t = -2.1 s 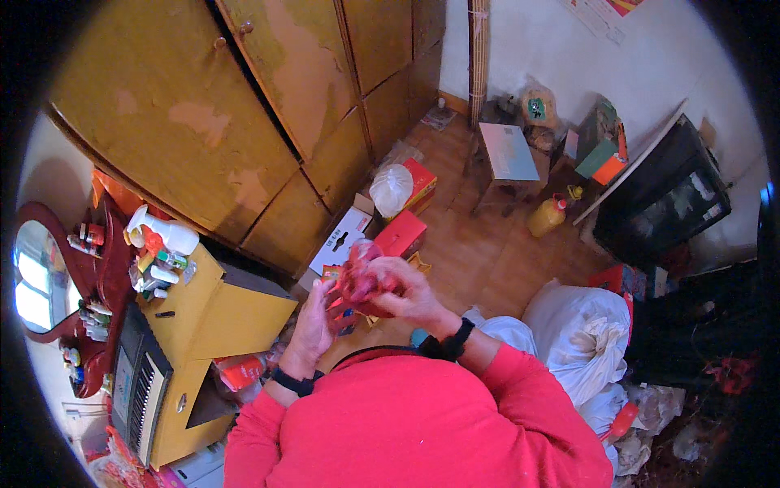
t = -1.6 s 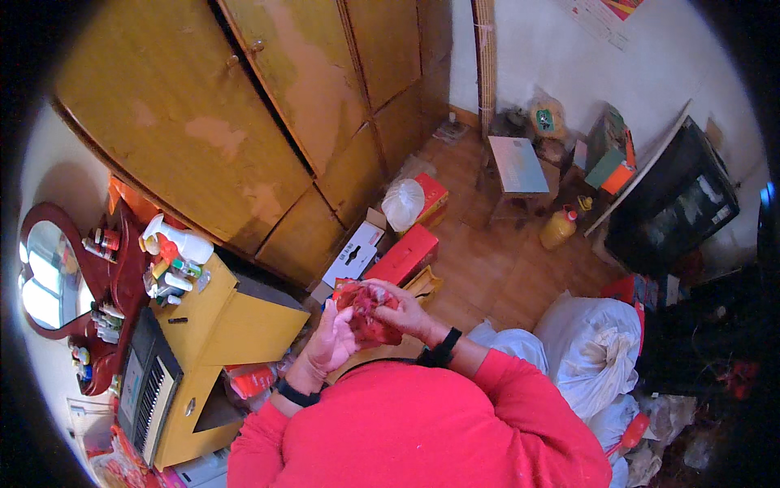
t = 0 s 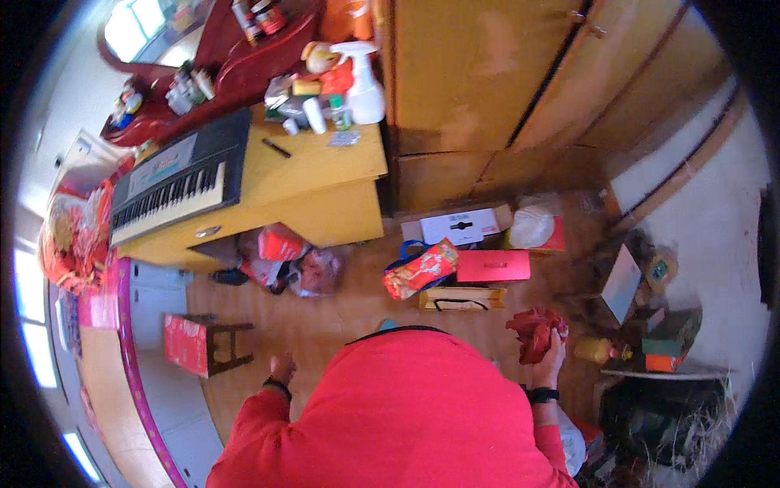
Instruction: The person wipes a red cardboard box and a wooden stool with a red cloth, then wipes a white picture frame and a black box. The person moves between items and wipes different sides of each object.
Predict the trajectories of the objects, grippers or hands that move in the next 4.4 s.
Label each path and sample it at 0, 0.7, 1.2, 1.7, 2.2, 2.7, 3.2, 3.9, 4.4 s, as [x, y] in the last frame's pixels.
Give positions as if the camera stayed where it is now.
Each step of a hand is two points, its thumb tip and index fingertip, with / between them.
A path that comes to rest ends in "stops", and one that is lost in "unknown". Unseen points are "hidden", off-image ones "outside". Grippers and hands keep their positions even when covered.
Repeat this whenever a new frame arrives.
red cloth: [535, 333] [507, 311] [520, 359] [488, 336] [358, 339] [275, 339] [221, 301] [178, 316] [166, 336]
left hand: [299, 355]/[297, 356] [323, 406]/[324, 406] [340, 378]/[340, 381] [350, 446]/[345, 447] [309, 448]/[317, 447] [292, 465]/[299, 466] [232, 430]/[240, 433] outside outside
right hand: [550, 335]/[552, 325] [507, 299]/[505, 292] [525, 346]/[528, 338] [490, 326]/[494, 314] [351, 330]/[354, 318] [270, 339]/[267, 322] [217, 299]/[216, 286] [182, 316]/[173, 310] [172, 339]/[166, 340]

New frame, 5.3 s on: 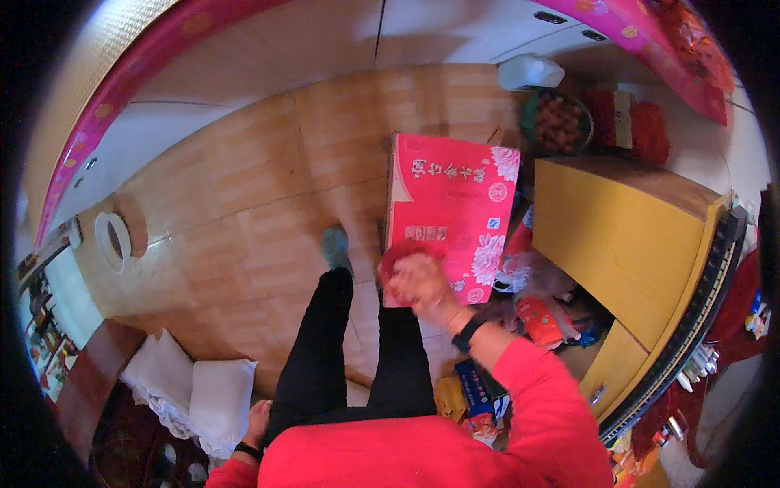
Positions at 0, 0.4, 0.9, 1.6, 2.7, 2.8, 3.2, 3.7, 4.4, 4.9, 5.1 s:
red cloth: [406, 262] [392, 306] [495, 187] [501, 221] [386, 132] [384, 149] [377, 265] [509, 141] [473, 268] [456, 181] [442, 205]
wooden stool with red cardboard top: [448, 220] [448, 220] [448, 220] [448, 220] [448, 220] [448, 220] [448, 220] [448, 220] [418, 215] [379, 212] [383, 211]
left hand: [269, 401]/[274, 404] [271, 402]/[277, 406] [268, 400]/[273, 404] [271, 402]/[277, 404] [307, 411]/[314, 415] [309, 409]/[316, 412] [307, 406]/[314, 409] [288, 361]/[293, 365] [343, 222]/[347, 212] [287, 216]/[292, 209] [291, 216]/[295, 210]
right hand: [405, 278]/[390, 274] [396, 322]/[384, 316] [482, 216]/[476, 204] [497, 233]/[500, 215] [396, 154]/[383, 148] [394, 183]/[387, 183] [379, 282]/[376, 282] [516, 153]/[521, 133] [471, 277]/[477, 265] [449, 201]/[463, 185] [428, 227]/[434, 211]

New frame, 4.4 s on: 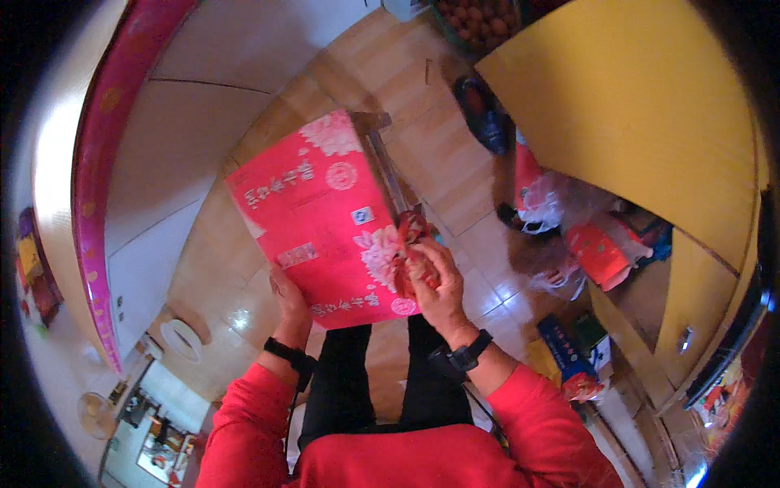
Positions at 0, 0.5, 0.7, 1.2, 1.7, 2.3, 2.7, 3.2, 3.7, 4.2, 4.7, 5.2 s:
red cloth: [413, 253] [368, 156] [379, 187] [370, 177] [340, 192] [317, 158] [389, 293] [400, 290] [411, 288] [411, 273] hidden hidden
wooden stool with red cardboard top: [327, 222] [311, 234] [310, 233] [312, 238] [301, 238] [301, 235] [318, 233] [317, 235] [319, 230] [319, 226] [330, 230] [382, 230]
left hand: [272, 264]/[286, 248] [245, 276]/[257, 264] [245, 276]/[258, 264] [247, 274]/[261, 263] [252, 271]/[260, 262] [253, 270]/[262, 261] [250, 267]/[257, 259] [243, 268]/[256, 257] [248, 267]/[261, 257] [252, 262]/[262, 257] [252, 240]/[258, 247] [282, 226]/[286, 221]
right hand: [415, 264]/[419, 245] [378, 180]/[374, 156] [378, 218]/[368, 200] [376, 201]/[369, 181] [343, 222]/[343, 202] [325, 192]/[320, 166] [389, 310]/[390, 294] [403, 299]/[401, 287] [411, 282]/[412, 272] [405, 264]/[394, 259] [366, 284]/[352, 279] [343, 309]/[340, 302]

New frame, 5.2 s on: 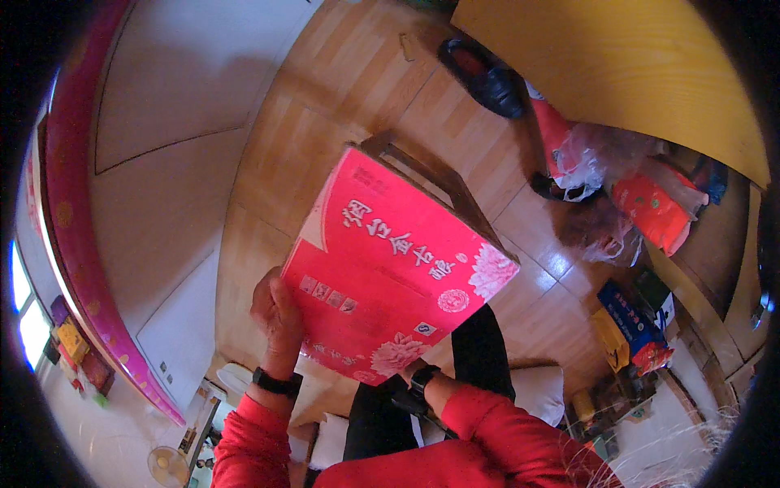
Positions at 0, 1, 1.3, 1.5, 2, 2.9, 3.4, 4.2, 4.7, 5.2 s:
red cloth: hidden [451, 204] [461, 206] [401, 154] [443, 183] [273, 276] [265, 294] [289, 281] [287, 303] [319, 216]
wooden stool with red cardboard top: [392, 259] [394, 259] [392, 261] [389, 265] [385, 262] [361, 270] [361, 270] [359, 272] [354, 274] [365, 280]
left hand: [275, 281]/[282, 271] [261, 282]/[276, 281] [265, 283]/[278, 281] [268, 283]/[280, 281] [286, 275]/[288, 274] [253, 322]/[255, 312] [301, 350]/[303, 341] [322, 335]/[318, 320] [316, 344]/[311, 319] [311, 345]/[323, 320]
right hand: [381, 340]/[378, 330] [468, 212]/[464, 203] [482, 224]/[474, 211] [428, 180]/[415, 159] [457, 185]/[450, 174] [274, 278]/[283, 267] [269, 307]/[271, 293] [292, 277]/[295, 280] [277, 298]/[287, 295] [321, 216]/[324, 216]

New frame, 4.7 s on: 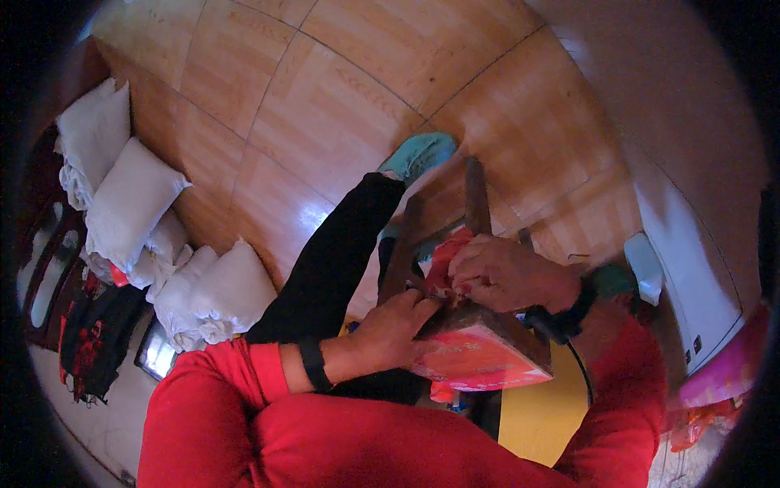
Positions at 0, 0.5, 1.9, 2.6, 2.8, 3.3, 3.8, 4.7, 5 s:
red cloth: [447, 260] [475, 156] [505, 242] [548, 288] [539, 255] [543, 285] [552, 301] [548, 335] [504, 370]
wooden stool with red cardboard top: [469, 317] [456, 310] [479, 322] [488, 320] [488, 318] [491, 320] [492, 324] [483, 330] [497, 344]
left hand: [433, 345]/[436, 303] [441, 355]/[433, 309] [437, 355]/[431, 311] [436, 354]/[429, 311] [437, 356]/[428, 314] [439, 354]/[435, 309] [432, 349]/[429, 305] [462, 338]/[479, 310] [523, 322]/[522, 302]
right hand: [470, 278]/[468, 282] [477, 167]/[472, 160] [515, 267]/[510, 246] [547, 304]/[547, 292] [538, 265]/[536, 259] [547, 300]/[542, 292] [551, 328]/[550, 314] [544, 353]/[547, 341] [512, 360]/[514, 348]

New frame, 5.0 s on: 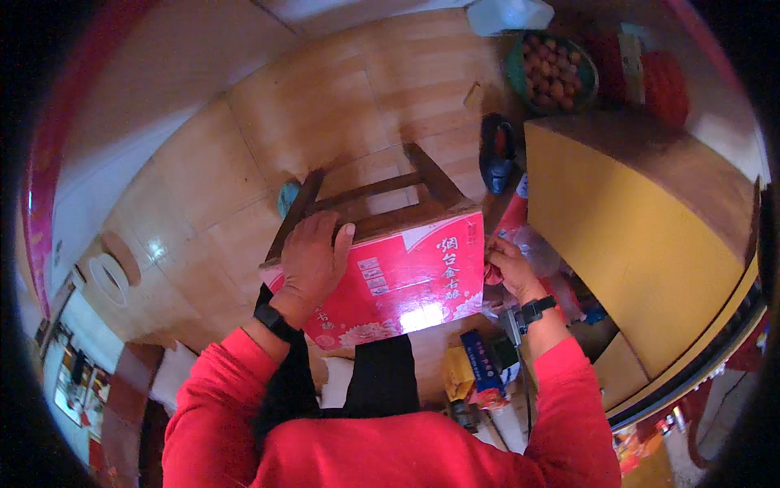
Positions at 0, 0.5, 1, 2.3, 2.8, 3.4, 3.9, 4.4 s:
red cloth: [492, 261] [465, 272] [467, 276] [459, 228] [419, 249] [417, 241] [356, 274] [376, 287]
wooden stool with red cardboard top: [384, 262] [383, 264] [370, 247] [422, 242] [404, 244] [400, 240] stops
left hand: [345, 230]/[334, 220] [315, 218]/[309, 221] [295, 181]/[290, 192] [395, 268]/[434, 222] [392, 254]/[419, 201] [405, 265]/[409, 195] stops
right hand: [485, 246]/[475, 234] [470, 281]/[462, 263] [468, 291]/[468, 274] [442, 240]/[458, 229] [417, 253]/[424, 244] [388, 257]/[412, 248] [343, 305]/[348, 289] [369, 306]/[384, 280]

